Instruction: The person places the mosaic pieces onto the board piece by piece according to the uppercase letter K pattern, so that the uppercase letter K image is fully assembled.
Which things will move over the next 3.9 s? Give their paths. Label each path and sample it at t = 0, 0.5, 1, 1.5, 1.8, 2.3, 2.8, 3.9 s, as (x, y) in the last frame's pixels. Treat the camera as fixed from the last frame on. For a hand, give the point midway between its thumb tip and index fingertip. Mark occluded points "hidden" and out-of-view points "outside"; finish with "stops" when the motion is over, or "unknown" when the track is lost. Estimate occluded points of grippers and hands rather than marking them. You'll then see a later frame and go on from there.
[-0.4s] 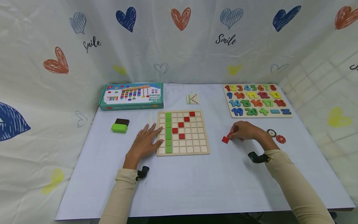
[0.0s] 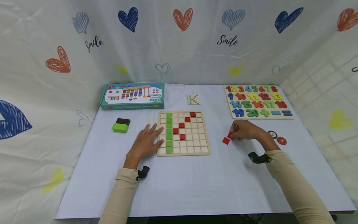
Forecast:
red square mosaic tile: (230, 135) (201, 135) (190, 142) stops
right hand: (236, 135) (207, 135) (193, 143) (194, 142) (202, 134) (231, 141) (229, 140) unknown

